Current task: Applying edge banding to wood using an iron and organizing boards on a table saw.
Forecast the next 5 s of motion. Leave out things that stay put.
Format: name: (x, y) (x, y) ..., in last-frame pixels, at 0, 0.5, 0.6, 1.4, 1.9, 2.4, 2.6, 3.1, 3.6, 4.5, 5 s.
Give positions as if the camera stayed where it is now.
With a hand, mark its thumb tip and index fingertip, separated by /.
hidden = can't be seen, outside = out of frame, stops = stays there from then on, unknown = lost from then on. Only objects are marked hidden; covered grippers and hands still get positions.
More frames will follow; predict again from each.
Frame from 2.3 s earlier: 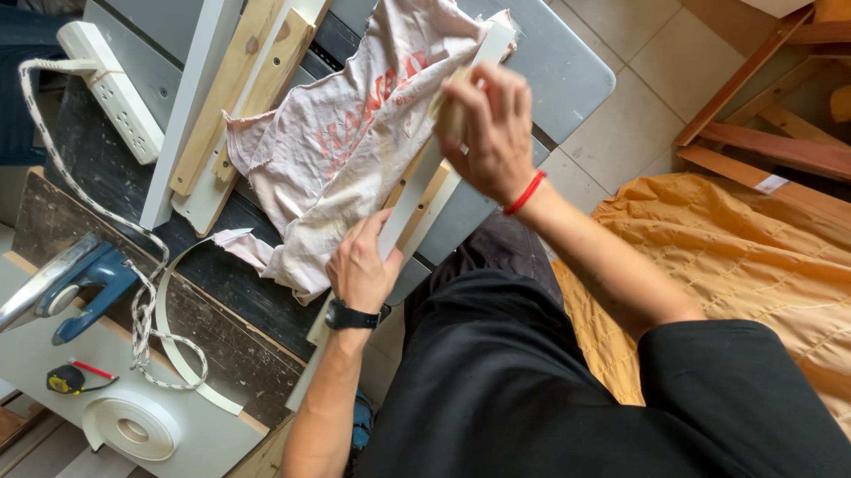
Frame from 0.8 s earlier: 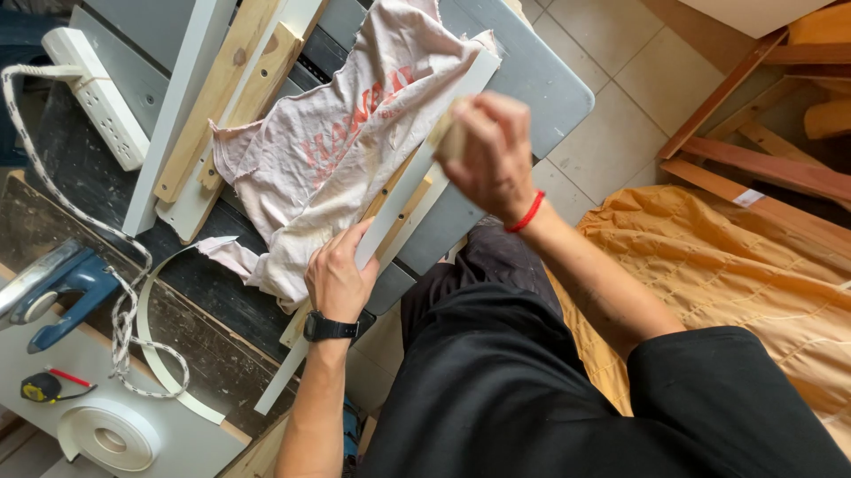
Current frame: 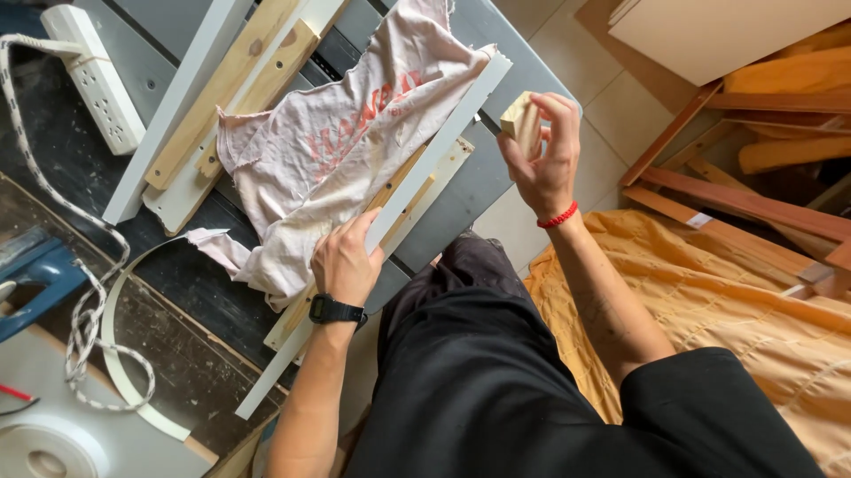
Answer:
small wooden sanding block: (521, 123) (494, 118) (490, 124) (485, 131) (479, 145) (513, 132) (553, 91) (550, 40) (523, 26) (540, 35) (519, 45)
left hand: (371, 247)/(375, 208) (366, 245)/(373, 208) (366, 243)/(373, 207) (377, 248)/(378, 206) (375, 246)/(377, 205) (381, 242)/(379, 202) (419, 209)/(402, 160) (421, 184)/(430, 143) (421, 188)/(427, 145) (424, 182)/(428, 153) (422, 177)/(426, 151)
right hand: (506, 128)/(528, 97) (480, 100)/(501, 94) (476, 104)/(499, 96) (464, 124)/(500, 103) (457, 133)/(495, 122) (495, 147)/(522, 102) (534, 116)/(551, 54) (545, 61)/(542, 29) (535, 52)/outside (535, 63)/(522, 2) (516, 64)/(504, 20)

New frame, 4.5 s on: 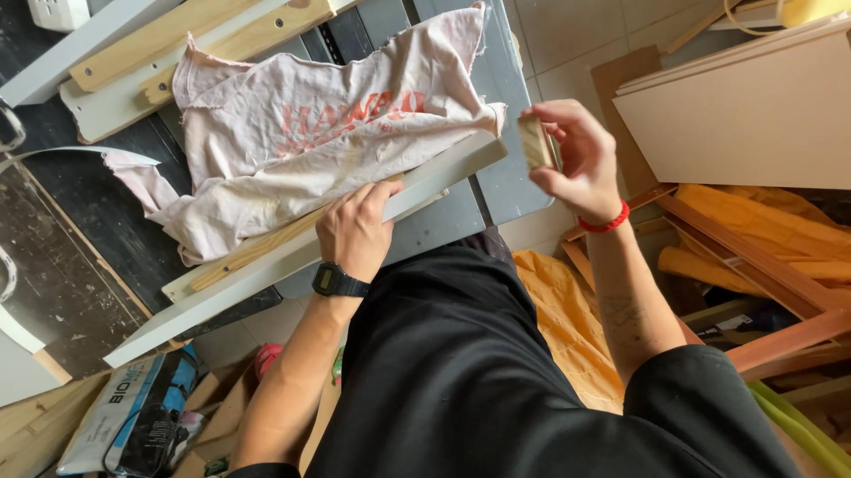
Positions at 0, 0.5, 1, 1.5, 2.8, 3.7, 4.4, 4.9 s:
small wooden sanding block: (537, 145) (517, 139) (556, 148) (593, 161) (495, 158) (434, 182) (457, 144) (330, 244)
left hand: (381, 214)/(396, 190) (380, 210)/(394, 189) (368, 227)/(373, 191) (346, 235)/(359, 211) (327, 228)/(339, 237) (331, 229)/(343, 237) (344, 241)/(324, 215) (294, 263)/(279, 262)
right hand: (522, 168)/(535, 106) (506, 156)/(514, 108) (596, 127)/(551, 99) (587, 178)/(591, 117) (501, 176)/(475, 149) (449, 192)/(407, 183) (467, 162)/(438, 130) (335, 255)/(310, 234)

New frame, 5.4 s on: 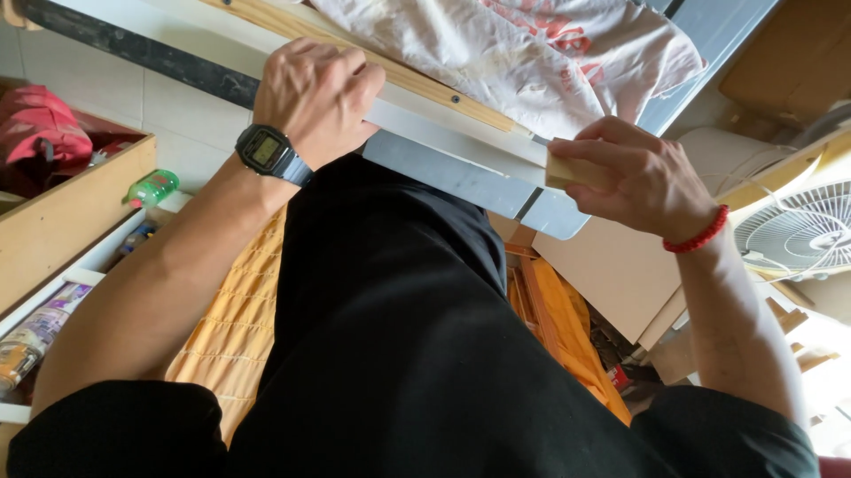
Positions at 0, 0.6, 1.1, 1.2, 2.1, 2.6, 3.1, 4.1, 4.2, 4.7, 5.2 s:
small wooden sanding block: (577, 166) (437, 106) (446, 116) (478, 129) (476, 137) (347, 109) (348, 45) (307, 68) (295, 65) (261, 107) (392, 136)
left hand: (377, 108)/(361, 83) (316, 89)/(319, 32) (304, 70)/(298, 62) (302, 61)/(299, 59) (177, 86)/(12, 5) (114, 62)/outside (246, 104)/(124, 0) (273, 56)/(245, 53) (272, 53)/(249, 41) (266, 39)/(249, 36) (270, 55)/(249, 20)
right hand: (571, 184)/(557, 145) (434, 121)/(425, 76) (440, 127)/(421, 98) (475, 140)/(453, 108) (523, 115)/(456, 78) (364, 61)/outside (365, 69)/(378, 48) (315, 65)/(286, 41) (299, 73)/(272, 41) (249, 140)/(250, 76) (376, 164)/(377, 105)

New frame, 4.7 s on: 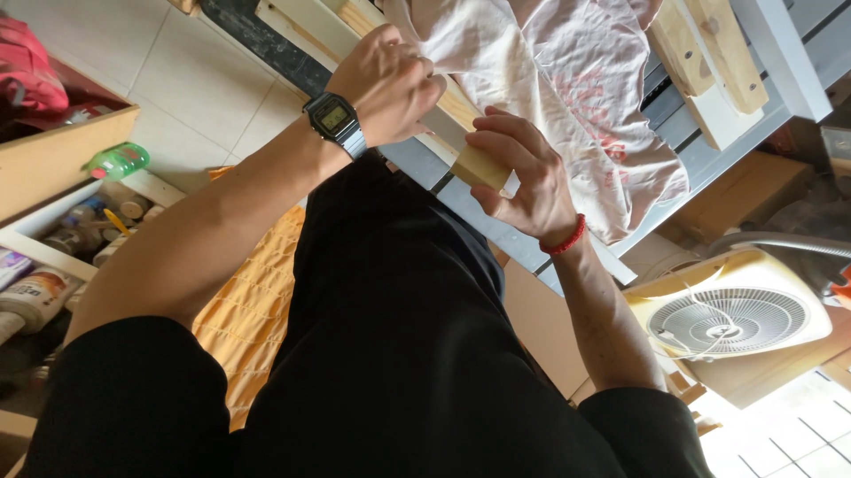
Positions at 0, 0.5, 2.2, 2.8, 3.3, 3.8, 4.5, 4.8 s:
small wooden sanding block: (483, 166) (546, 204) (437, 130) (485, 152) (294, 25) outside outside outside
right hand: (473, 188)/(472, 140) (533, 221)/(534, 178) (419, 174)/(436, 105) (472, 179)/(472, 135) (296, 73)/outside outside outside outside

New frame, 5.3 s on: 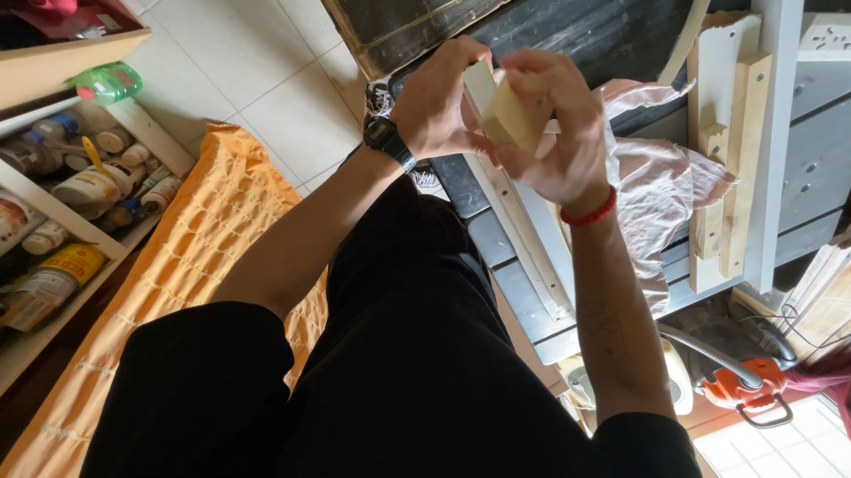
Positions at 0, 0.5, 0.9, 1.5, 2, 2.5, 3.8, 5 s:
small wooden sanding block: (516, 116) (524, 124) (548, 167) (572, 214) (573, 229) (588, 254) (580, 274) (513, 170)
left hand: (513, 161)/(490, 63) (510, 167)/(488, 69) (511, 164)/(490, 72) (513, 157)/(491, 75) (514, 161)/(491, 82) (519, 164)/(504, 78) (521, 150)/(505, 80) (501, 126)/(489, 72)
right hand: (495, 138)/(509, 82) (508, 151)/(522, 94) (528, 187)/(540, 138) (549, 231)/(567, 187) (552, 247)/(576, 208) (563, 268)/(593, 237) (545, 282)/(580, 268) (467, 179)/(493, 148)

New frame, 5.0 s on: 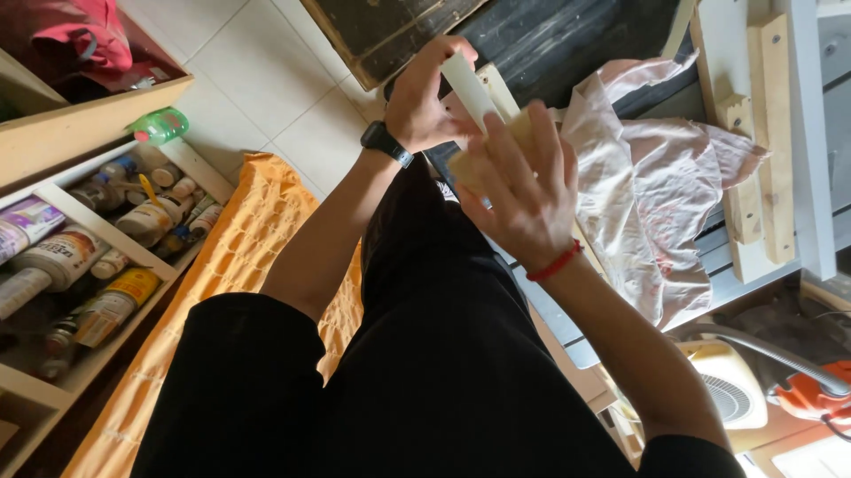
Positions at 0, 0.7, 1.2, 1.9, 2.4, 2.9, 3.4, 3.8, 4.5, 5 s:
small wooden sanding block: (495, 153) (446, 97) (452, 83) (481, 101) (473, 71) (501, 123) (601, 275) (566, 215) (517, 98) (483, 63)
left hand: (490, 116)/(469, 63) (457, 72)/(467, 67) (443, 67)/(464, 71) (475, 89)/(470, 69) (478, 90)/(467, 62) (483, 111)/(471, 66) (496, 136)/(472, 70) (493, 137)/(474, 66) (491, 149)/(468, 61) (484, 142)/(462, 59)
right hand: (452, 167)/(471, 133) (411, 113)/(419, 87) (413, 99)/(435, 67) (443, 133)/(464, 83) (439, 106)/(456, 62) (465, 141)/(497, 99) (555, 282)/(600, 272) (521, 236)/(558, 214) (505, 172)/(512, 71) (493, 135)/(468, 55)

